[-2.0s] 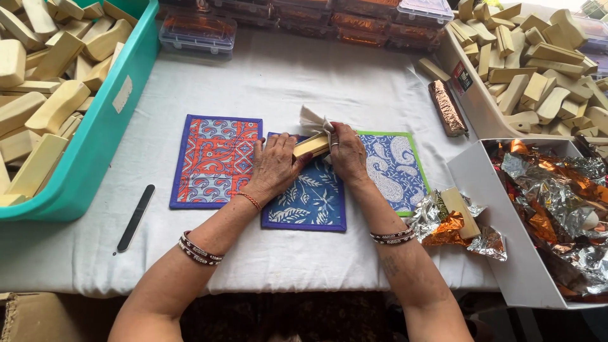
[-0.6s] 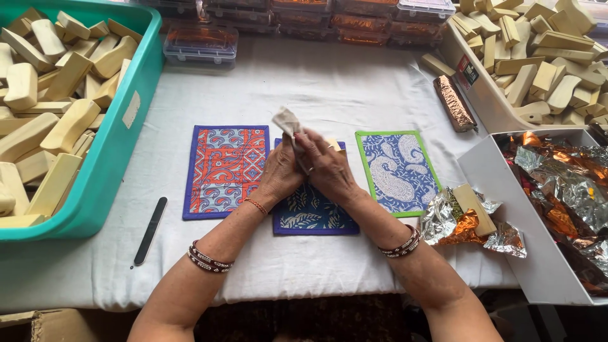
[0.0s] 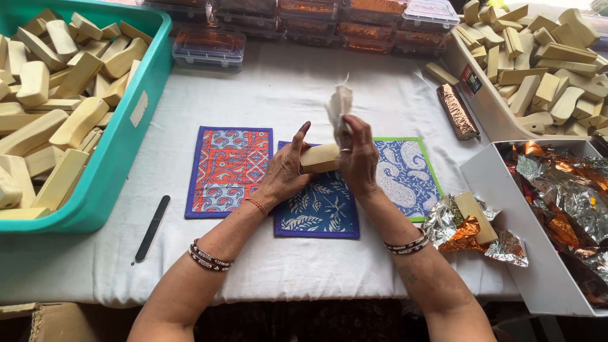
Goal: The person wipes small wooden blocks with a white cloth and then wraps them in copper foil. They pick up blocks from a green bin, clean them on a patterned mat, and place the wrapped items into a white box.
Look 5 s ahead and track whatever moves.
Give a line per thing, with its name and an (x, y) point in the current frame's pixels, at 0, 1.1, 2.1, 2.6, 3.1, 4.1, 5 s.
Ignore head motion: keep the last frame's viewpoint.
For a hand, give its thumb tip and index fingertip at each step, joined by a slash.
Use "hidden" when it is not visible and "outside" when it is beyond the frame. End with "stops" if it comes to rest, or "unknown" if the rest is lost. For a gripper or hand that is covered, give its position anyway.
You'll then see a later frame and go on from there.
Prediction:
white cloth: (339, 109) (318, 133) (347, 116) (360, 135) stops
plain wooden block: (319, 155) (313, 152) (309, 141) (304, 139) (310, 132) (293, 146) (312, 151)
grooved wooden block: (320, 166) (316, 160) (324, 154) (314, 155) (326, 139) (304, 149) (313, 161)
left hand: (317, 177)/(307, 121) (313, 166)/(305, 150) (298, 155)/(300, 141) (296, 148)/(292, 131) (296, 144)/(304, 131) (298, 150)/(299, 136) (310, 164)/(307, 132)
right hand: (339, 135)/(340, 121) (327, 142)/(328, 134) (354, 134)/(358, 120) (316, 165)/(317, 147) (340, 130)/(329, 126) (301, 167)/(307, 128) (315, 172)/(313, 138)

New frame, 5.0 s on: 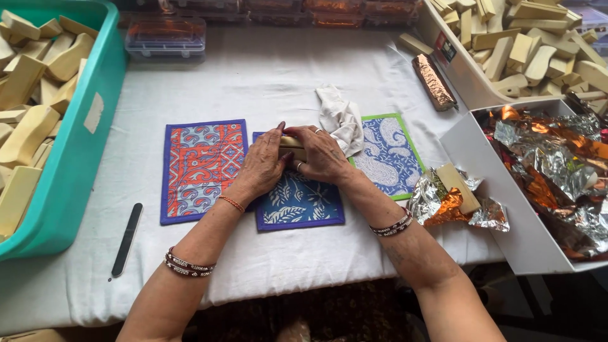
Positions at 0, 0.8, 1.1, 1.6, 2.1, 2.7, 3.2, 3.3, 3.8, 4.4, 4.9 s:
white cloth: (340, 118) (340, 118) (340, 118) (340, 118) (340, 118) (331, 116) (284, 136) (294, 129) (273, 136) (300, 121) (279, 129)
plain wooden block: (290, 142) (300, 144) (299, 145) (300, 143) (300, 141) (292, 139) (277, 144) (284, 139) (286, 138) (288, 136) (281, 145)
left hand: (289, 155)/(282, 122) (288, 156)/(286, 134) (288, 156)/(285, 134) (290, 155)/(286, 134) (291, 160)/(285, 132) (291, 160)/(280, 124) (279, 157)/(256, 108) (288, 158)/(259, 108) (283, 150)/(256, 107) (290, 159)/(268, 109) (289, 154)/(260, 109)
right hand: (295, 163)/(289, 128) (443, 202)/(441, 193) (449, 205)/(437, 194) (415, 195)/(407, 188) (344, 234)/(334, 235) (331, 119)/(334, 113) (287, 132)/(290, 127) (303, 123)/(307, 122) (278, 139)/(279, 129) (312, 118)/(312, 116) (288, 130)/(291, 129)

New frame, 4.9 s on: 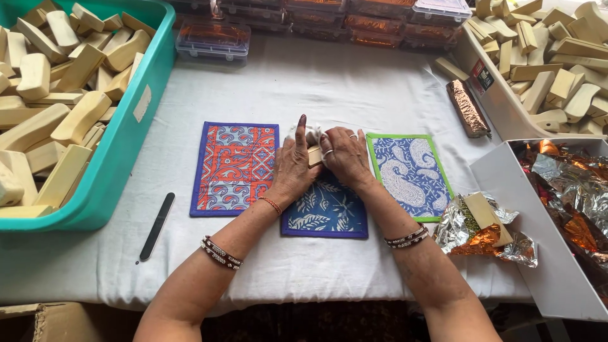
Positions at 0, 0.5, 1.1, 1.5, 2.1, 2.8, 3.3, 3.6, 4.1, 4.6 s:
white cloth: (314, 136) (311, 142) (312, 142) (334, 127) (346, 121) (333, 122) (304, 132) (350, 122) (347, 120) (298, 135)
plain wooden block: (314, 151) (318, 149) (323, 146) (326, 144) (328, 144) (325, 150) (327, 148) (328, 147) (327, 147) hidden
grooved wooden block: (315, 159) (320, 157) (325, 154) (328, 153) (330, 152) (325, 165) (327, 161) (328, 158) (330, 157) hidden
left hand: (321, 161)/(299, 114) (316, 162)/(301, 116) (314, 162)/(302, 115) (325, 169)/(311, 124) (313, 162)/(315, 140) (324, 177)/(315, 142) (315, 169)/(307, 149) (326, 174)/(311, 145) (324, 165)/(314, 145) (316, 147)/(317, 146)
right hand: (323, 137)/(325, 137) (313, 144)/(318, 140) (315, 142)/(319, 142) (346, 126)/(351, 129) (353, 126)/(354, 127) (342, 128)/(345, 128) (320, 138)/(323, 137) (354, 126)/(358, 126) (351, 127)/(354, 128) (311, 146)/(318, 135)

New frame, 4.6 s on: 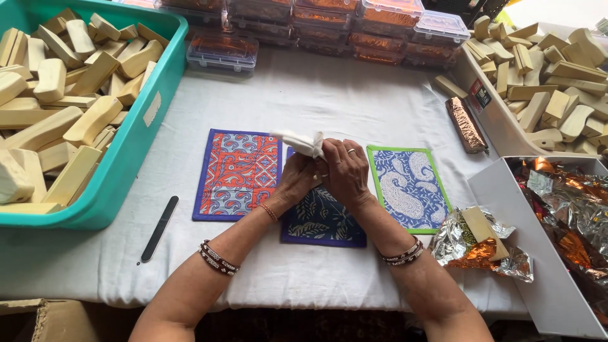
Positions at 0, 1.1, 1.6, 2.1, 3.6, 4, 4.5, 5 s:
white cloth: (304, 143) (315, 142) (350, 114) (335, 148) (365, 138) (363, 140) (324, 150) (332, 180)
plain wooden block: hidden hidden (330, 135) (321, 154) (299, 138) (294, 136) stops
grooved wooden block: hidden hidden hidden (329, 174) (329, 174) (336, 168) (331, 173) (318, 137)
left hand: (321, 156)/(322, 155) (327, 156)/(333, 160) (324, 151)/(324, 139) (335, 162)/(318, 136) (286, 137)/(287, 130) (335, 186)/(328, 159) (329, 160)/(339, 164) (323, 155)/(320, 141)
right hand: (317, 154)/(324, 144) (328, 156)/(335, 151) (349, 136)/(353, 117) (330, 148)/(339, 153) (381, 127)/(379, 132) (376, 130)/(377, 134) (336, 149)/(332, 144) (331, 145)/(328, 130)

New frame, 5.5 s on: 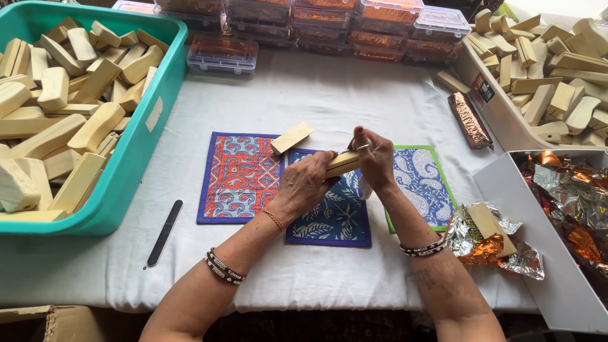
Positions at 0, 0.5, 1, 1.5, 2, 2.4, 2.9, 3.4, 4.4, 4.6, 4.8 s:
white cloth: (363, 166) (296, 144) (363, 136) (348, 145) (332, 151) (359, 145) (329, 166) (371, 144) (363, 137) (376, 133) (311, 170)
grooved wooden block: (342, 163) (343, 146) (328, 153) (333, 176) (310, 136) (323, 147) (329, 162) (337, 144) (343, 165) (329, 151) (341, 147)
left hand: (335, 181)/(332, 154) (322, 157)/(332, 159) (320, 148)/(331, 162) (328, 159)/(341, 167) (316, 148)/(290, 124) (324, 152)/(306, 135) (318, 150)/(326, 156) (321, 148)/(332, 152) (338, 183)/(326, 159) (332, 164)/(322, 155) (327, 168)/(329, 163)
right hand: (353, 134)/(350, 151) (319, 169)/(314, 153) (377, 127)/(373, 136) (347, 144)/(345, 143) (319, 159)/(320, 134) (345, 144)/(341, 136) (319, 166)/(332, 139) (381, 125)/(369, 131) (343, 140)/(350, 141) (353, 131)/(365, 127) (317, 172)/(315, 156)

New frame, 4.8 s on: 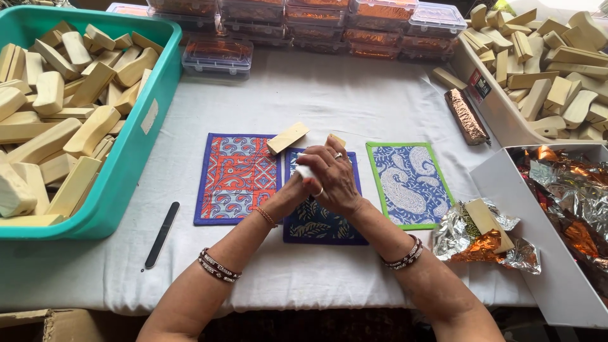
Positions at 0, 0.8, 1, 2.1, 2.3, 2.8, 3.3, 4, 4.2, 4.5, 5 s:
white cloth: (304, 171) (319, 155) (331, 146) (343, 149) (356, 147) (332, 150) (344, 153) (382, 132) (391, 147) stops
plain wooden block: (288, 138) (288, 138) (288, 138) (288, 138) (288, 138) (288, 138) (288, 138) (288, 138) (288, 148) (308, 160) (314, 164)
grooved wooden block: (333, 147) (311, 135) (321, 132) (330, 170) (328, 147) (321, 164) (328, 150) (285, 129) (293, 138) (312, 151) (315, 154)
left hand: (321, 169)/(324, 164) (302, 151)/(294, 128) (310, 150)/(309, 136) (328, 161)/(336, 168) (318, 153)/(330, 155) (323, 171)/(313, 134) (322, 158)/(323, 167) (287, 137)/(276, 130) (291, 155)/(282, 137) (295, 162)/(302, 142) (305, 175)/(310, 136)
right hand: (309, 173)/(308, 157) (307, 159)/(314, 136) (314, 156)/(320, 132) (342, 139)/(342, 146) (369, 123)/(354, 131) (320, 152)/(323, 156) (333, 153)/(343, 136) (373, 135)/(388, 123) (368, 140)/(384, 123) (321, 158)/(329, 128) (319, 174)/(317, 145)

